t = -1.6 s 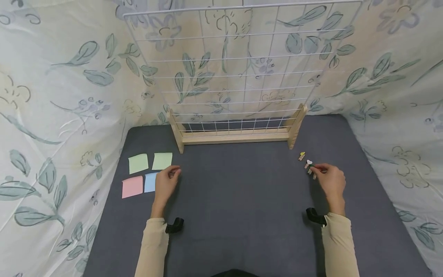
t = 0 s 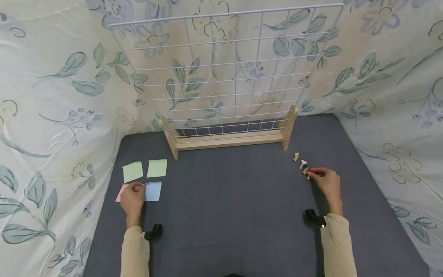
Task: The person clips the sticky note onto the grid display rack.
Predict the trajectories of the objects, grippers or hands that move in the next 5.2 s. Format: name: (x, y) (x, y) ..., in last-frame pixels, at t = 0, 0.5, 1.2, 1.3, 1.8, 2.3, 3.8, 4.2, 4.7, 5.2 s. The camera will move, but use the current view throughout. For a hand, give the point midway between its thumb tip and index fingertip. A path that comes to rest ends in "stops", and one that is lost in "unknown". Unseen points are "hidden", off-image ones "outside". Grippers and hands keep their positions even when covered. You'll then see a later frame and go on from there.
blue sticky note: (152, 192) (160, 186) (162, 178) (164, 177) (168, 172) (165, 166) (161, 136) (156, 129) (152, 114) (152, 103)
pink sticky note: (122, 193) (131, 184) (133, 189) (134, 190) (136, 194) stops
red heart clothespin: (309, 174) (308, 174) (309, 175) (309, 175) (301, 160) (280, 151) (259, 116) (247, 109) (227, 86) (212, 75)
left hand: (141, 186) (146, 185) (151, 179) (152, 178) (157, 168) (156, 160) (153, 126) (148, 118) (144, 101) (145, 90)
right hand: (313, 172) (311, 173) (312, 172) (312, 172) (305, 158) (281, 148) (260, 113) (248, 106) (227, 83) (212, 70)

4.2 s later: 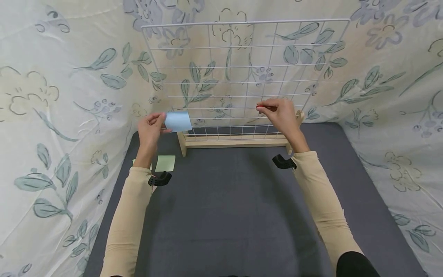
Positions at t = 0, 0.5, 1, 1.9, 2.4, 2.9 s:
blue sticky note: (178, 122) (177, 107) (179, 97) (179, 73) (177, 57) (177, 50)
red heart clothespin: (258, 109) (242, 87) (230, 77) (196, 34) (178, 14) (174, 19)
left hand: (166, 113) (165, 97) (166, 87) (165, 60) (162, 43) (162, 33)
right hand: (259, 106) (242, 84) (229, 73) (193, 26) (175, 3) (170, 8)

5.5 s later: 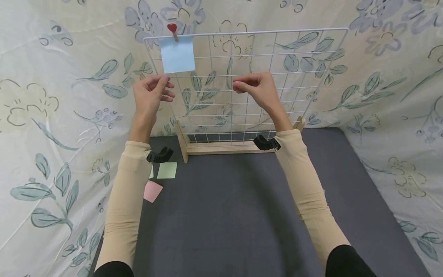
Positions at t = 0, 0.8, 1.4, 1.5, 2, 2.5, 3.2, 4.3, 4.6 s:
left hand: (170, 77) (173, 115) (170, 137) (169, 140) (164, 152) (157, 167) (147, 179) (150, 186) (149, 186)
right hand: (236, 82) (267, 108) (287, 128) (289, 130) (302, 145) (308, 160) (317, 177) (312, 178) (316, 177)

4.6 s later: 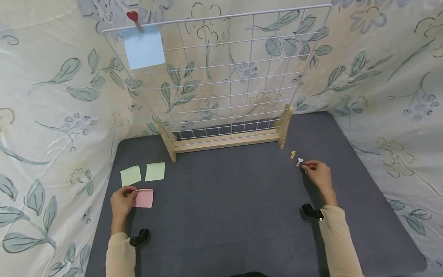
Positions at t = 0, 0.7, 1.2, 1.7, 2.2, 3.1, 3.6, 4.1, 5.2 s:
pink sticky note: (143, 198) (152, 194) (162, 186) (182, 181) (189, 173) (193, 151) (192, 139) (192, 131) (196, 103)
green heart clothespin: (302, 167) (301, 162) (293, 161) (274, 160) (259, 154) (248, 130) (243, 117) (237, 110) (231, 85)
left hand: (136, 191) (142, 189) (153, 182) (175, 176) (182, 167) (187, 142) (185, 129) (185, 118) (188, 86)
right hand: (307, 165) (305, 162) (296, 160) (276, 159) (261, 152) (249, 128) (244, 115) (239, 106) (232, 80)

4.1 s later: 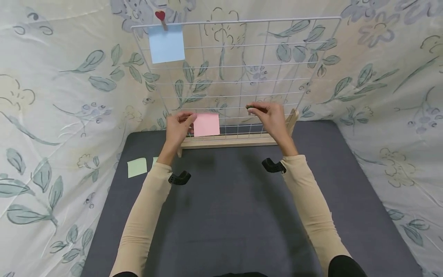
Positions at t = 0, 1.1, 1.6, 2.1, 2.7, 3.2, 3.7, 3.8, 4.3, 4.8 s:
pink sticky note: (206, 125) (214, 98) (216, 78) (212, 53) (211, 48) (211, 44) (212, 43) (212, 42) stops
green heart clothespin: (248, 109) (245, 85) (246, 59) (242, 27) (216, 13) (210, 12) stops
left hand: (197, 114) (204, 84) (204, 61) (198, 33) (198, 29) (198, 27) (198, 25) (199, 25) (196, 24) (193, 27)
right hand: (249, 106) (246, 81) (246, 54) (242, 19) (215, 5) (209, 5) (208, 10) (208, 11) (207, 10) (225, 10)

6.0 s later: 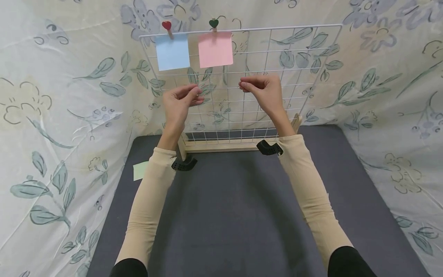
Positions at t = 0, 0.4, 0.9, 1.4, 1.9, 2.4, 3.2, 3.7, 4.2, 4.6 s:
green sticky note: hidden (168, 166) (168, 166) (168, 166) (168, 166) (168, 166) (174, 164) (175, 163) (179, 168) (183, 164)
white heart clothespin: hidden hidden hidden (304, 169) (304, 169) (302, 170) (302, 171) (302, 171) (302, 170) (300, 162)
left hand: (199, 86) (186, 107) (171, 129) (162, 156) (159, 165) (160, 161) (163, 164) (166, 160) (171, 163) (175, 160)
right hand: (243, 80) (258, 99) (273, 121) (293, 146) (312, 166) (307, 169) (306, 169) (306, 168) (305, 167) (305, 160)

